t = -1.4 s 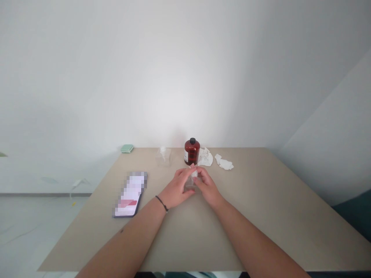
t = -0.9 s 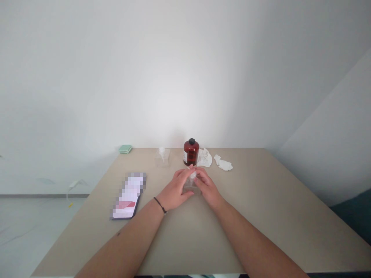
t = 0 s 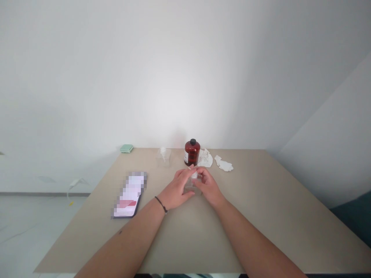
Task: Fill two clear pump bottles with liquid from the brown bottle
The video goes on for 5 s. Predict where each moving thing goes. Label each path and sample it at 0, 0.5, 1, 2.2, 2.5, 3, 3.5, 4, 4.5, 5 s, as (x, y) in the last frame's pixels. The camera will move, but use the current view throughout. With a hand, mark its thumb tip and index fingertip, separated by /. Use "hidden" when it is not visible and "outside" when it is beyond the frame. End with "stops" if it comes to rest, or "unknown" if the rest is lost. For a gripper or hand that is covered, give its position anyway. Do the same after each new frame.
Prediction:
white pump head: (194, 175) (195, 175) (195, 175) (195, 175) (195, 175) (194, 175) (195, 172) (203, 170) (208, 165) (210, 162)
left hand: (192, 192)/(197, 169) (193, 192)/(197, 169) (192, 192)/(197, 169) (192, 192)/(196, 168) (192, 192)/(196, 169) (192, 192)/(196, 168) (193, 193)/(192, 165) (195, 194)/(187, 163) (195, 194)/(189, 164) (194, 194)/(190, 165)
right hand: (194, 179)/(195, 174) (194, 179)/(192, 174) (192, 179)/(193, 173) (193, 178)/(191, 173) (193, 178)/(192, 172) (194, 177)/(191, 171) (194, 176)/(192, 170) (203, 172)/(205, 167) unknown

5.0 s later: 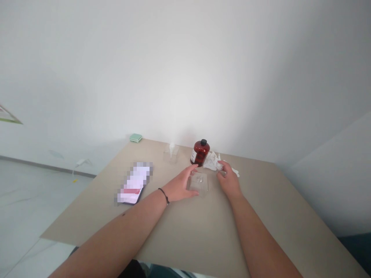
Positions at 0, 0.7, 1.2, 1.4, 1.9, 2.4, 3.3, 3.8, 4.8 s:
black screw cap: (203, 142) (203, 142) (203, 142) (203, 142) (203, 142) (203, 142) (203, 142) (203, 142) (209, 137)
left hand: (198, 195)/(197, 165) (193, 179)/(193, 163) (174, 162)/(173, 152) (173, 160)/(164, 148) (177, 161)/(163, 148) (177, 160)/(164, 148) (176, 167)/(166, 155) (177, 163)/(164, 156) (179, 164)/(170, 151)
right hand: (219, 172)/(217, 162) (214, 170)/(213, 165) (212, 171)/(212, 163) (212, 171)/(213, 161) (213, 170)/(213, 161) (215, 171)/(214, 163) (220, 173)/(218, 165) (217, 172)/(215, 165) (199, 149)/(210, 135)

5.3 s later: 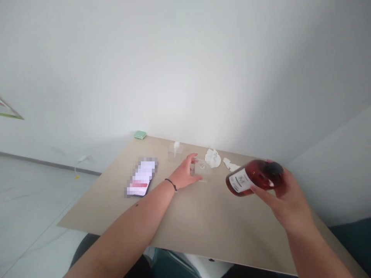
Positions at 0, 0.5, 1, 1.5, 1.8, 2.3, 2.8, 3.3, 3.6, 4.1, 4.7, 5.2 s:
clear square bottle: (200, 170) (198, 159) stops
brown bottle with white label: (222, 171) (246, 211) (209, 176) (204, 175) stops
black screw cap: (233, 160) (268, 204) (214, 163) (209, 165) (210, 164) (211, 166) (211, 166) (212, 165) (212, 165) (235, 160) (229, 170) (227, 172)
left hand: (202, 179)/(197, 155) (197, 166)/(195, 150) (196, 170)/(198, 155) (210, 186)/(202, 162) (211, 184)/(202, 166) stops

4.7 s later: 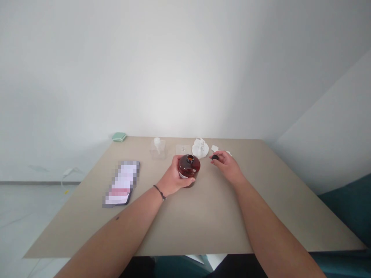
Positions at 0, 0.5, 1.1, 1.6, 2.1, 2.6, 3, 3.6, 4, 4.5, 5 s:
clear square bottle: (183, 150) (183, 150) (183, 150) (183, 150) (183, 152) (184, 164) (185, 165) stops
brown bottle with white label: (188, 169) (189, 169) (189, 169) (188, 170) (211, 161) (209, 161) (207, 164) (203, 164) (203, 164) (204, 163) (205, 161)
black screw cap: (215, 158) (212, 160) (209, 162) (209, 162) hidden hidden hidden hidden hidden hidden hidden
left hand: (195, 179)/(187, 159) (195, 179)/(186, 159) (195, 181)/(186, 158) (173, 156)/(173, 151) (187, 160)/(173, 143) (187, 173)/(177, 149) (188, 176)/(182, 152) (186, 178)/(184, 154) stops
right hand: (212, 160)/(213, 154) (205, 167)/(201, 157) (213, 160)/(211, 151) (186, 181)/(193, 154) (209, 166)/(218, 147) (203, 170)/(213, 148) (204, 171)/(205, 151) (205, 170)/(201, 154) (206, 170)/(201, 155) (207, 169)/(200, 154) (209, 167)/(199, 154)

